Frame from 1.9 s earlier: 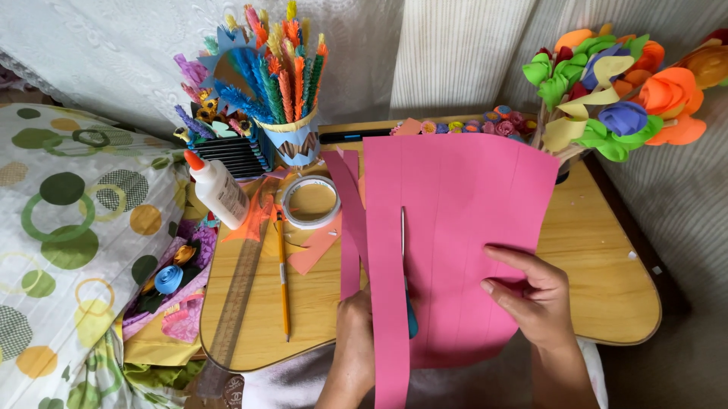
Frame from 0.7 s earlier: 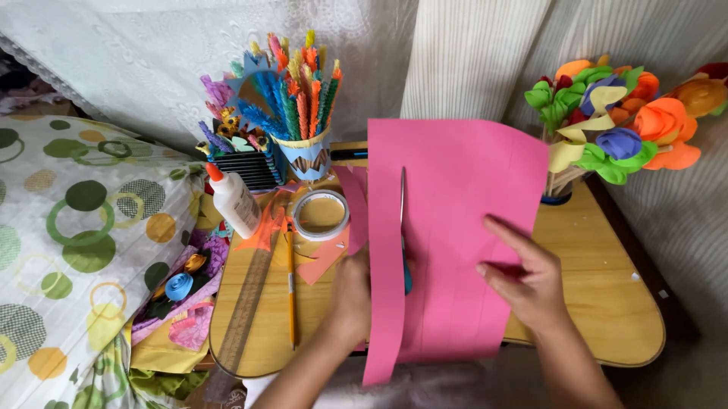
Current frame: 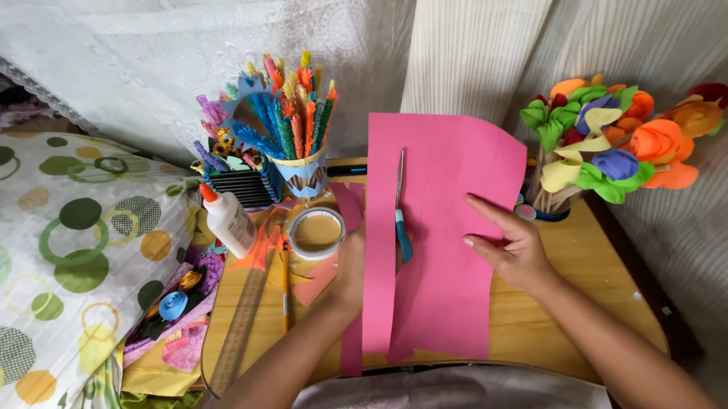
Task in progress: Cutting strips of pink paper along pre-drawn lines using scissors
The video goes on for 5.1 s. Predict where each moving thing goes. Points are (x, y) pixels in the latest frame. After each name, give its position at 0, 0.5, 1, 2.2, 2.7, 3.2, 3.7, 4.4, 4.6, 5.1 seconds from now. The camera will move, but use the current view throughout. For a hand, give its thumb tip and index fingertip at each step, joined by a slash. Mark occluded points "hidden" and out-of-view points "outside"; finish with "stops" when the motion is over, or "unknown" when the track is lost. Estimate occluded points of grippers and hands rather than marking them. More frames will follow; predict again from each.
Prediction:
pink paper sheet: (446, 227) (446, 226) (445, 228) (451, 223) (450, 224) (453, 223) (472, 203) (519, 148) (530, 141) (521, 140)
teal-handled scissors: (399, 214) (401, 210) (400, 204) (406, 182) (406, 180) (402, 196) (409, 252) (423, 354) (418, 344) (427, 333)
pink paper strip: hidden hidden hidden hidden hidden (383, 228) (385, 268) stops
left hand: (410, 235)/(392, 236) (413, 228)/(389, 233) (411, 226)/(392, 230) (405, 206)/(404, 203) (405, 199)/(405, 197) (397, 193)/(394, 187) (329, 222)/(328, 223) (423, 396)/(424, 338) (422, 390)/(420, 332) (432, 372)/(425, 319)
right hand: (462, 241)/(466, 201) (465, 240)/(469, 203) (464, 240)/(466, 203) (468, 236)/(471, 198) (467, 236)/(469, 202) (469, 228)/(469, 202) (489, 226)/(491, 196) (535, 180)/(566, 126) (549, 164)/(582, 106) (551, 154)/(594, 84)

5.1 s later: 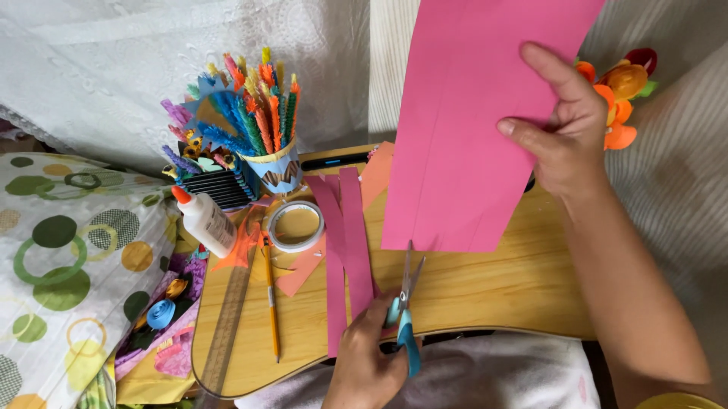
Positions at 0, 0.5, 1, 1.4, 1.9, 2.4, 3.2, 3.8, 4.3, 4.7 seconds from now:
pink paper sheet: (472, 114) (473, 109) (476, 108) (475, 113) (470, 117) (468, 127) (469, 132) stops
teal-handled scissors: (405, 307) (406, 317) (407, 324) (408, 316) (408, 312) (410, 304) stops
left hand: (412, 342)/(402, 294) (411, 357)/(404, 304) (420, 364)/(408, 311) (419, 352)/(411, 308) (422, 348)/(408, 295) (419, 341)/(406, 283) (425, 336)/(406, 281) (425, 338)/(409, 282) (424, 335)/(411, 287) (421, 335)/(416, 298)
right hand: (500, 123)/(530, 53) (499, 122)/(536, 44) (503, 121)/(543, 40) (507, 117)/(551, 28) (506, 126)/(547, 36) (500, 131)/(542, 46) (501, 137)/(540, 53) stops

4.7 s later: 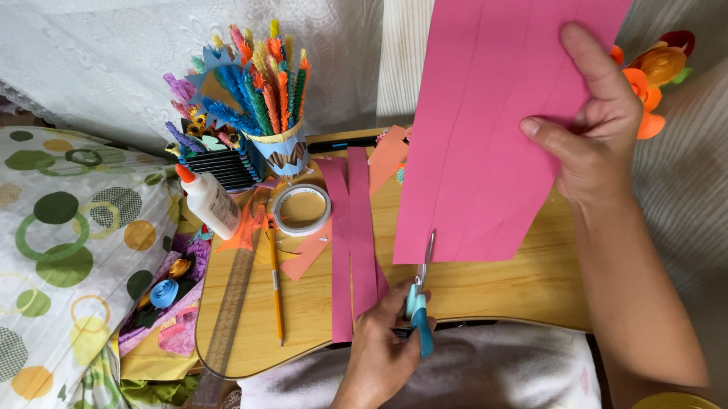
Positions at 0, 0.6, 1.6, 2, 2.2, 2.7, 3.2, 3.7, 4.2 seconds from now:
pink paper sheet: (489, 116) (481, 128) (474, 133) (470, 138) (470, 138) (470, 142) (462, 152) (467, 157) (475, 158)
left hand: (428, 323)/(424, 286) (432, 320)/(423, 291) (428, 318)/(414, 311) (428, 316)/(418, 304) (428, 316)/(420, 306) (427, 317)/(415, 313) (416, 312)/(405, 313) (420, 309)/(395, 323) (420, 309)/(401, 319)
right hand: (523, 125)/(573, 35) (510, 140)/(553, 54) (501, 149)/(537, 64) (496, 155)/(531, 76) (496, 155)/(530, 75) (496, 163)/(531, 83) (483, 182)/(512, 109) (482, 184)/(513, 117) (491, 185)/(525, 118)

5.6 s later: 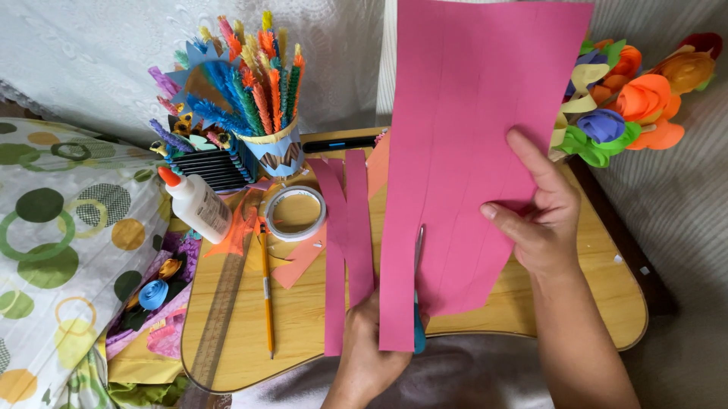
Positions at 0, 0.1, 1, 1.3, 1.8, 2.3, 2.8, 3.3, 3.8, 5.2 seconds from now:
pink paper sheet: (469, 165) (461, 167) (458, 169) (450, 174) (453, 171) (455, 177) (457, 192) (461, 185) stops
teal-handled scissors: (416, 291) (416, 288) (413, 284) (413, 283) (413, 280) (412, 280) (411, 283) (416, 279) (418, 268) (418, 271)
left hand: (421, 317)/(407, 320) (421, 313)/(403, 322) (419, 313)/(402, 335) (420, 310)/(407, 309) (419, 315)/(409, 321) (407, 321)/(403, 336) (402, 316)/(405, 308) (407, 307)/(403, 295) (402, 294)/(405, 267) (404, 296)/(409, 285)
right hand: (485, 206)/(516, 137) (479, 208)/(510, 140) (477, 209)/(506, 142) (470, 217)/(490, 155) (465, 225)/(493, 156) (469, 215)/(491, 160) (475, 209)/(491, 162) (477, 206)/(494, 158) (480, 203)/(498, 153) (476, 208)/(496, 159)

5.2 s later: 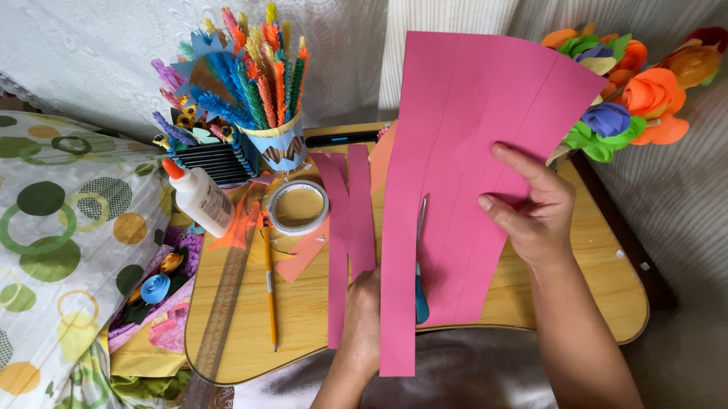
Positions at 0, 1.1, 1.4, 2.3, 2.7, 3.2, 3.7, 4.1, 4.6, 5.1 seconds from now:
pink paper sheet: (465, 176) (462, 181) (459, 187) (456, 190) (456, 190) (448, 195) (446, 196) (443, 197) (441, 199) (437, 203)
teal-handled scissors: (419, 265) (417, 264) (416, 263) (417, 257) (416, 257) (413, 253) (412, 251) (411, 249) (409, 244) (407, 240)
left hand: (404, 289)/(409, 279) (400, 305)/(404, 314) (400, 299)/(405, 310) (401, 287)/(398, 292) (407, 288)/(400, 290) (407, 281)/(398, 284) (402, 285)/(404, 290) (400, 284)/(405, 293) (394, 278)/(404, 281) (399, 273)/(409, 277)
right hand: (476, 202)/(497, 152) (479, 198)/(497, 151) (477, 198)/(492, 154) (473, 205)/(488, 157) (470, 206)/(486, 156) (465, 209)/(478, 158) (462, 208)/(475, 159) (464, 207)/(474, 160) (462, 208)/(470, 161) (458, 210)/(465, 164)

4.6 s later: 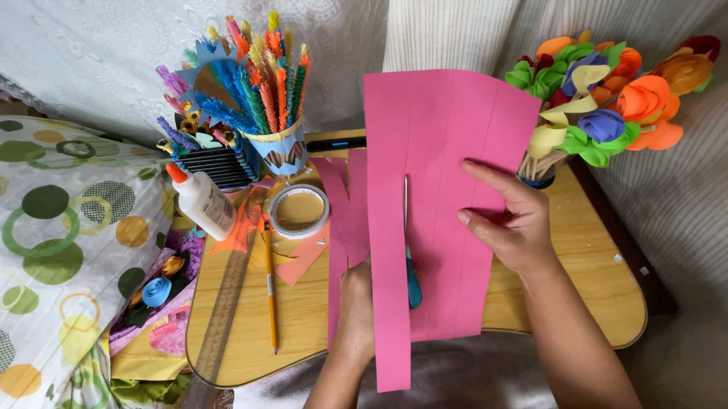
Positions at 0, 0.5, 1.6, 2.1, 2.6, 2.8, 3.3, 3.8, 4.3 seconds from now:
pink paper sheet: (440, 203) (436, 208) (435, 205) (436, 206) (438, 204) (440, 202) (451, 186) stops
teal-handled scissors: (408, 248) (406, 244) (404, 231) (407, 223) (409, 213) (410, 210) (420, 187) (425, 180) (421, 175)
left hand: (393, 281)/(404, 284) (399, 276)/(408, 280) (405, 251)/(401, 264) (405, 247)/(400, 257) (411, 242)/(401, 248) (409, 245)/(399, 249) (410, 219)/(400, 216) (424, 212)/(412, 207) (419, 204)/(408, 202)
right hand: (460, 212)/(469, 166) (457, 214)/(463, 169) (452, 216)/(457, 168) (455, 211)/(460, 161) (456, 210)/(461, 160) (455, 208)/(461, 158) (467, 199)/(482, 154) (469, 192)/(482, 146) (465, 193)/(477, 147)

